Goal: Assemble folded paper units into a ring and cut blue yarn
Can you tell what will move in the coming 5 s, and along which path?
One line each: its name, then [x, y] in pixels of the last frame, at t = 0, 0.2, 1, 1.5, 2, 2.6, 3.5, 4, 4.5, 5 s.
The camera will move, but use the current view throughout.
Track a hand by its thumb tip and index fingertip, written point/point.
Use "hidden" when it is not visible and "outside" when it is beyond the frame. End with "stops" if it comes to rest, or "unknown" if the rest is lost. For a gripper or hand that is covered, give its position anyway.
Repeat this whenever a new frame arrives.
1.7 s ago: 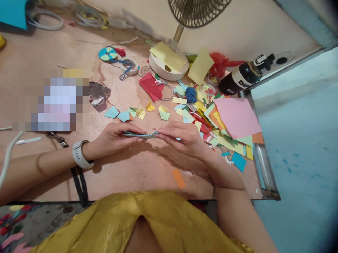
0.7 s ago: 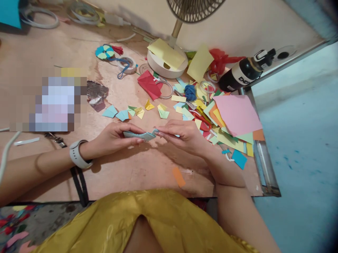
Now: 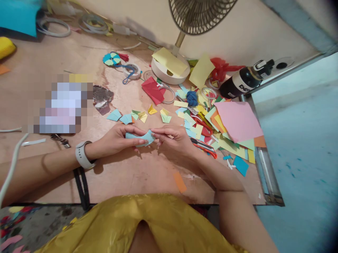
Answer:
arc of joined light blue paper units: [143, 138] [143, 139] [143, 138] [140, 141] [141, 147] [140, 128] [140, 134] [139, 151] stops
left hand: [147, 141]/[149, 138] [147, 141]/[148, 139] [147, 137]/[147, 138] [148, 141]/[147, 141] [147, 147]/[145, 149] [147, 132]/[147, 137] [150, 143]/[148, 146] [148, 163]/[149, 162] stops
right hand: [153, 135]/[147, 133] [153, 135]/[148, 133] [157, 125]/[156, 139] [150, 135]/[154, 145] [149, 140]/[157, 149] [156, 128]/[158, 140] [152, 134]/[155, 142] [135, 122]/[140, 127] [127, 116]/[135, 121] [112, 118]/[128, 114]

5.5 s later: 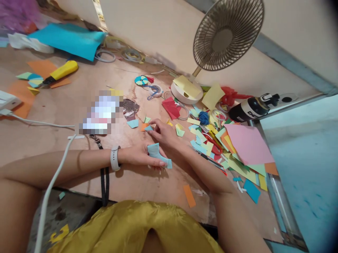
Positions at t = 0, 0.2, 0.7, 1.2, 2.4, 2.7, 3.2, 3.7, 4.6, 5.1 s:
arc of joined light blue paper units: [158, 155] [157, 155] [155, 135] [156, 136] stops
light blue folded paper unit: [149, 129] [154, 132] [176, 132] [175, 138] [174, 140] [172, 139] [172, 141] [173, 141] [171, 137] [169, 137]
left hand: [166, 166]/[166, 165] [166, 167]/[166, 165] [166, 140]/[166, 138] [166, 143]/[167, 140] [166, 144]/[167, 140] [166, 144]/[167, 140] [166, 143]/[166, 140] [166, 143]/[167, 141] [164, 134]/[163, 140] [166, 134]/[163, 142]
right hand: [149, 130]/[149, 124] [155, 133]/[152, 128] [175, 131]/[175, 128] [179, 140]/[174, 139] [176, 146]/[176, 139] [177, 148]/[174, 142] [173, 151]/[167, 150] [176, 145]/[174, 141] [176, 143]/[170, 134] [173, 140]/[169, 133]

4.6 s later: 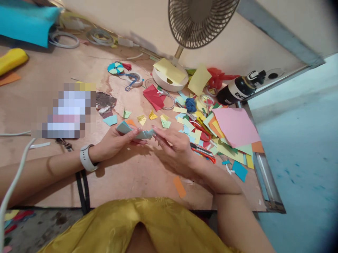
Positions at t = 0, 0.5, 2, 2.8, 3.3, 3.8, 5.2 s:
arc of joined light blue paper units: [135, 132] [135, 134] [136, 134] [137, 139] [138, 138] [135, 141] [138, 138]
light blue folded paper unit: [149, 133] [149, 133] [151, 133] [151, 141] hidden hidden hidden
light blue folded paper unit: [110, 120] [110, 120] [110, 120] [110, 120] [110, 120] [110, 120] [160, 128]
left hand: [142, 131]/[144, 136] [143, 130]/[143, 139] [145, 131]/[147, 137] [145, 134]/[147, 136] [149, 142]/[145, 154] [149, 149]/[145, 155] [149, 143]/[151, 147]
right hand: [157, 139]/[148, 130] [154, 135]/[150, 128] [153, 135]/[150, 129] [150, 133]/[154, 143] [150, 133]/[154, 141] [148, 141]/[153, 149] [158, 127]/[160, 129]

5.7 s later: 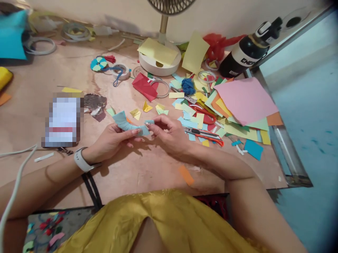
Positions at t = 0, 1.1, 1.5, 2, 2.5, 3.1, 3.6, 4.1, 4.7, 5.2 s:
light blue folded paper unit: [149, 124] [151, 127] [148, 129] [147, 134] [146, 134] [145, 135] [148, 130] stops
left hand: [140, 131]/[141, 128] [136, 133]/[137, 132] [137, 133]/[137, 131] [138, 133]/[138, 133] [138, 134]/[138, 134] [138, 133]/[138, 133] [139, 136]/[140, 136] [138, 131]/[140, 134] [132, 122]/[140, 133] [141, 134]/[144, 135]
right hand: [147, 125]/[149, 126] [150, 131]/[148, 130] [150, 133]/[148, 133] [152, 139]/[145, 137] [154, 140]/[145, 137] [151, 146]/[145, 140] [148, 134]/[145, 135] [148, 129]/[146, 131] [140, 138]/[145, 137] [141, 140]/[143, 140]

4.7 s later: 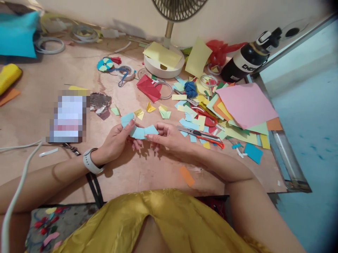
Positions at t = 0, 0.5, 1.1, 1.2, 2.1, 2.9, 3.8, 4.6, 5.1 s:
arc of joined light blue paper units: [137, 131] [137, 131] [135, 134] [135, 135] [130, 128] [134, 132] hidden [130, 133] [130, 133]
light green folded paper unit: [165, 113] [165, 113] [165, 113] [165, 113] [162, 112] [154, 120] [153, 122] [154, 129] [154, 130]
left hand: [137, 121]/[144, 132] [145, 132]/[147, 134] [146, 136]/[147, 138] [145, 136]/[147, 136] [143, 131]/[146, 131] [145, 134]/[151, 129] unknown
right hand: [144, 136]/[149, 136] [145, 138]/[147, 139] [144, 143]/[148, 147] [143, 145]/[148, 149] [162, 114]/[165, 116] [153, 122]/[156, 113] [152, 125]/[149, 123] [158, 132]/[154, 131] [158, 133]/[153, 133]

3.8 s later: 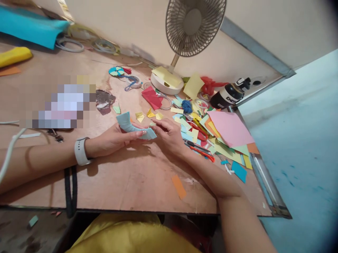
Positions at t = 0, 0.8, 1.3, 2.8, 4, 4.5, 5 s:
right hand: [152, 126]/[149, 124] [160, 129]/[157, 127] [159, 130]/[156, 128] [159, 129]/[157, 128] [160, 129]/[154, 125] [153, 131]/[147, 131] [153, 134]/[147, 133]

